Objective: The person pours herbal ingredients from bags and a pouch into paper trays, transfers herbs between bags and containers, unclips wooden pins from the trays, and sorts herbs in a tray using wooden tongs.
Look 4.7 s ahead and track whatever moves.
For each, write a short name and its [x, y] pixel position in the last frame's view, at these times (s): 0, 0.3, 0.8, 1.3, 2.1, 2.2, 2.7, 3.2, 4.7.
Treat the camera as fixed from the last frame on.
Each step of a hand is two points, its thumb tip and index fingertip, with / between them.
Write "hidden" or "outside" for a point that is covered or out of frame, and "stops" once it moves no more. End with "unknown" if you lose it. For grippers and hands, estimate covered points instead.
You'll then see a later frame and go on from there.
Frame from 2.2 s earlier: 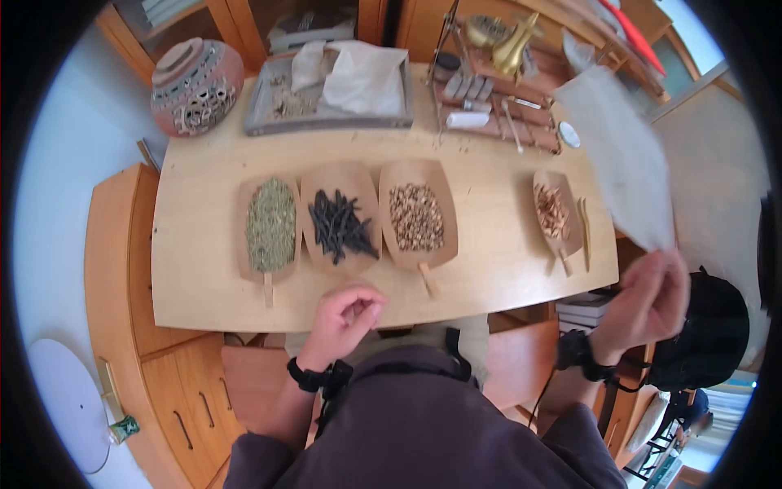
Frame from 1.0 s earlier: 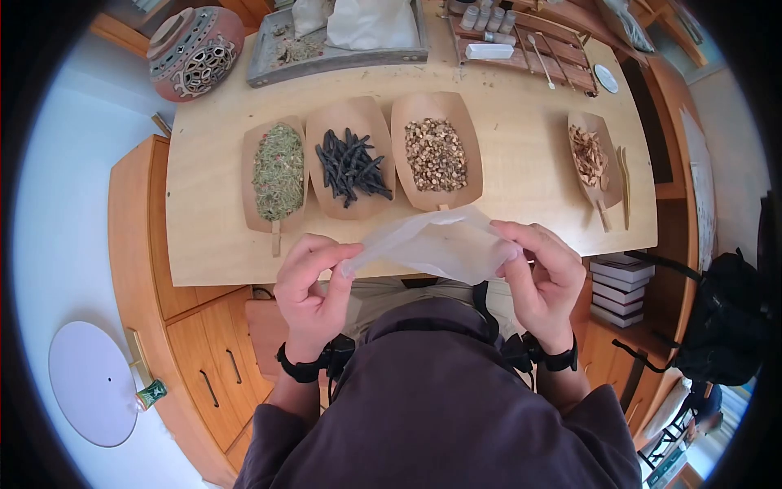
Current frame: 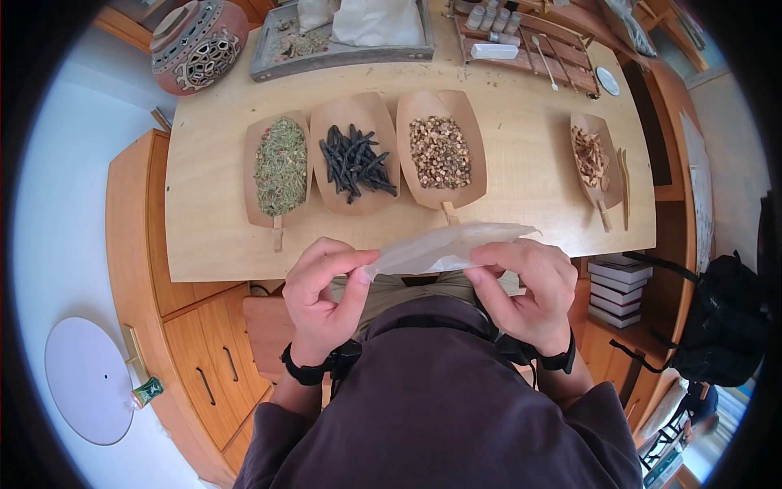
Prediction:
translucent white mesh bag: [446, 247] [439, 252] [452, 254] [449, 255] [436, 250] [427, 253] [432, 242] [441, 247] [366, 235]
paper tray of tan root slices: [595, 160] [595, 160] [595, 160] [595, 160] [595, 160] [595, 160] [595, 160] [595, 160] [558, 182]
left hand: [365, 267]/[371, 254] [363, 269]/[368, 256] [362, 267]/[364, 250] [369, 267]/[377, 255] [360, 259]/[364, 248] [357, 258]/[360, 248] [351, 251]/[354, 249] [363, 248]/[366, 244] [314, 280]/[303, 271]
right hand: [467, 267]/[475, 246] [464, 280]/[449, 264] [444, 304]/[441, 294] [444, 309]/[433, 302] [468, 290]/[463, 233] [481, 286]/[482, 223] [558, 249]/[572, 208] [604, 220]/[625, 208] [588, 254]/[608, 202]

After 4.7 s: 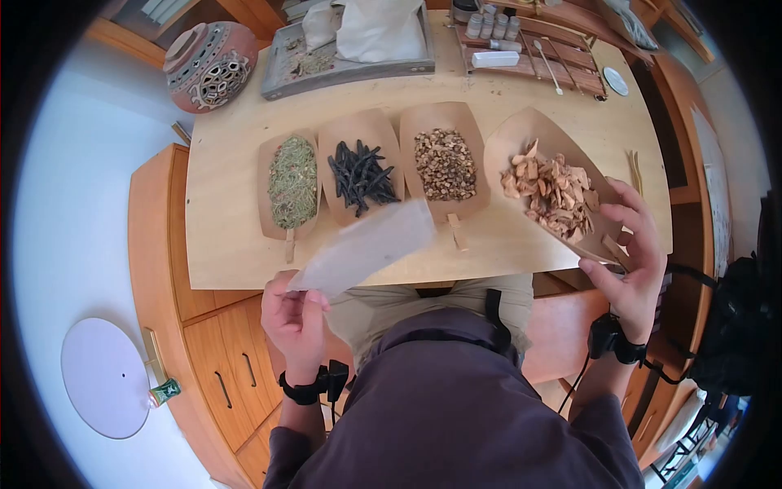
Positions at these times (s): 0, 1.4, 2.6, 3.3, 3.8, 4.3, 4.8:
translucent white mesh bag: [364, 248] [289, 240] [293, 243] [352, 217] [353, 208] [359, 193] [367, 185]
paper tray for black herb sticks: [362, 167] [362, 167] [406, 168] [459, 217] [447, 219] [439, 217] [456, 218]
paper tray of tan root slices: [552, 189] [546, 155] stops
bunch of black herb sticks: [362, 176] [362, 176] [409, 178] [463, 226] [451, 225] [446, 224] [469, 227]
left hand: [315, 290]/[305, 281] [262, 298]/[248, 287] [267, 297]/[256, 290] [318, 275]/[292, 260] [342, 257]/[315, 230] [343, 239]/[336, 221] [348, 244]/[344, 207]
right hand: [585, 263]/[603, 207] [403, 278]/[400, 255] [435, 231]/[451, 201] [487, 286]/[507, 248] [461, 280]/[490, 222] [464, 265]/[482, 216] [483, 266]/[508, 224]

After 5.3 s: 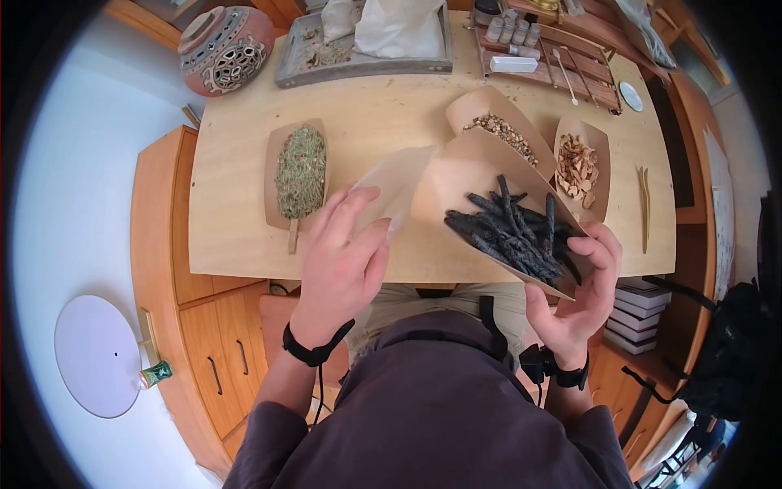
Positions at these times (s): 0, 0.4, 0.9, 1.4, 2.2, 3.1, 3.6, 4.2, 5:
translucent white mesh bag: [391, 189] [396, 204] [408, 201] [399, 205] [397, 208] [352, 245] [379, 267] [404, 245] [370, 280]
paper tray for black herb sticks: [501, 214] [480, 236] [482, 239] [463, 240] [455, 242] [411, 176] [421, 187] stops
bunch of black herb sticks: [516, 232] [495, 250] [489, 242] [426, 233] [383, 213] [328, 254] [350, 273] [392, 247] [359, 281]
left hand: [378, 239]/[379, 229] [396, 258]/[394, 255] [413, 261]/[410, 258] [413, 263]/[408, 260] [404, 258]/[408, 248] [336, 287]/[343, 275] [356, 291]/[366, 283] [363, 279]/[330, 220] [379, 281]/[380, 237]
right hand: [526, 285]/[571, 240] [518, 296]/[555, 251] [520, 287]/[550, 242] [502, 287]/[530, 227] [503, 286]/[507, 216] [430, 232]/[451, 171] [427, 270]/[425, 240] [469, 274]/[467, 269] [432, 311]/[426, 293]

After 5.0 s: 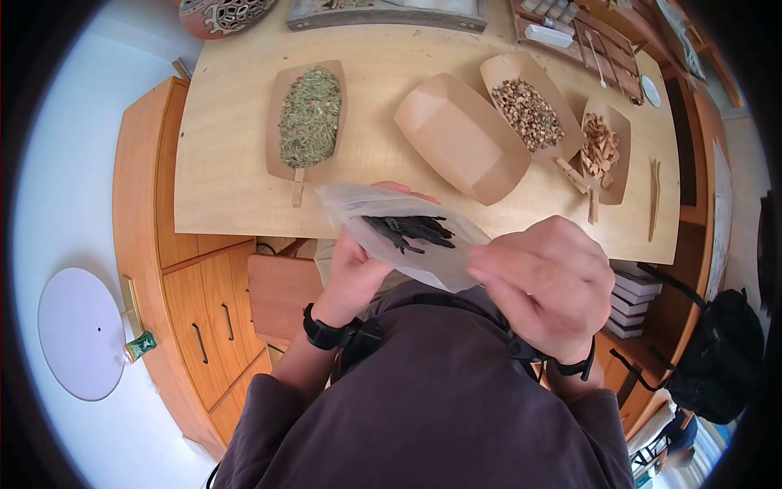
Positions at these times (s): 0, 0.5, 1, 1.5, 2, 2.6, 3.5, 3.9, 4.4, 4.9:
translucent white mesh bag: [403, 233] [411, 242] [418, 242] [401, 251] [407, 251] [411, 264] [403, 260] [398, 256] [404, 264] [410, 258]
bunch of black herb sticks: [409, 231] [423, 250] [434, 250] [425, 252] [421, 270] [420, 256] [423, 275] [425, 263] stops
left hand: [409, 237]/[407, 189] [416, 259]/[408, 198] [417, 258]/[404, 203] [406, 230]/[408, 202] [416, 272]/[410, 213] [400, 231]/[407, 220] [414, 282]/[416, 218] [409, 241]/[404, 223] [420, 267]/[420, 223] [422, 286]/[422, 222]
right hand: [480, 272]/[485, 249] [458, 266]/[458, 239] [484, 268]/[472, 242] [463, 285]/[463, 264] [466, 282]/[440, 248] [497, 299]/[494, 273] [468, 289]/[458, 256] [460, 300]/[458, 267] [456, 290]/[449, 267] [458, 287]/[459, 264]

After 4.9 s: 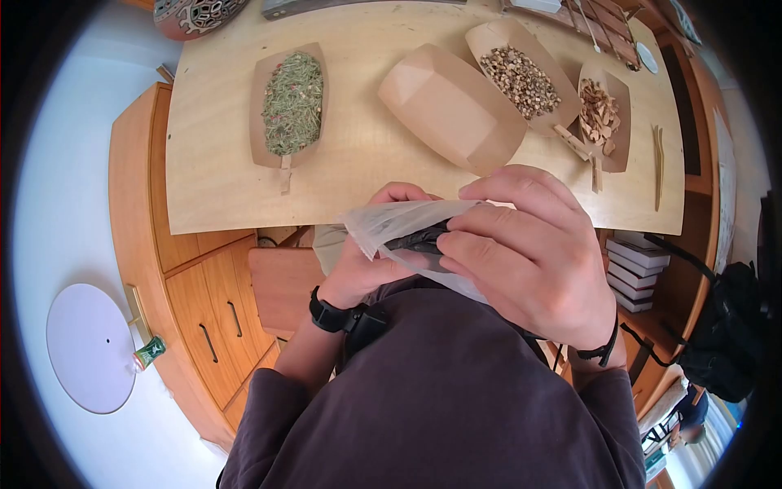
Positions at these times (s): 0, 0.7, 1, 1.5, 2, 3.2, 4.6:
translucent white mesh bag: [409, 238] [415, 241] [423, 243] [443, 234] [417, 192] [713, 147] hidden
bunch of black herb sticks: [422, 240] [433, 241] [426, 234] [415, 222] [381, 191] [699, 149] hidden
left hand: [425, 267]/[421, 200] [423, 282]/[425, 198] [439, 266]/[440, 194] [450, 258]/[443, 166] [417, 199]/[406, 151] [428, 174]/[432, 165] [419, 174]/[421, 169]
right hand: [463, 266]/[463, 241] [484, 267]/[473, 241] [472, 272]/[473, 258] [483, 261]/[462, 228] [505, 241]/[521, 165] [730, 198]/[723, 176] [723, 117]/[722, 106]

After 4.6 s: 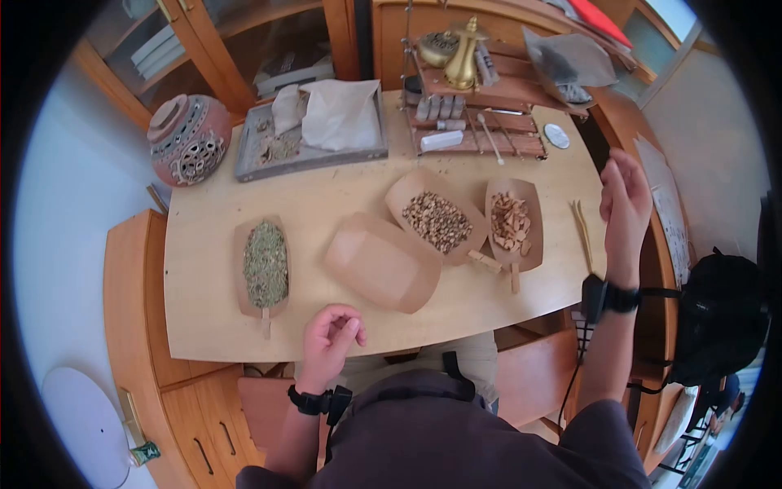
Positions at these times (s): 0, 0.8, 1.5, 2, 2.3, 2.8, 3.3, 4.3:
paper tray for black herb sticks: [381, 262] [381, 262] [587, 179] outside outside hidden hidden hidden
paper tray of tan root slices: [513, 224] [513, 224] [513, 224] [513, 224] [513, 224] [513, 224] [513, 224] [446, 234]
paper tray of small brown herb pieces: [436, 218] [436, 218] [436, 218] [436, 218] [436, 218] [436, 218] [436, 218] [363, 256]
left hand: [354, 321]/[356, 316] [391, 332]/[386, 316] [379, 330]/[379, 303] [365, 326]/[371, 310] [367, 328]/[373, 312] [369, 324]/[374, 309] [404, 278]/[408, 278] [331, 285]/[333, 296]
right hand: [611, 165]/[610, 152] [469, 319]/[468, 300] [627, 236]/[630, 207] outside outside [566, 211]/[566, 206] [543, 257]/[545, 250] [486, 260]/[485, 252]

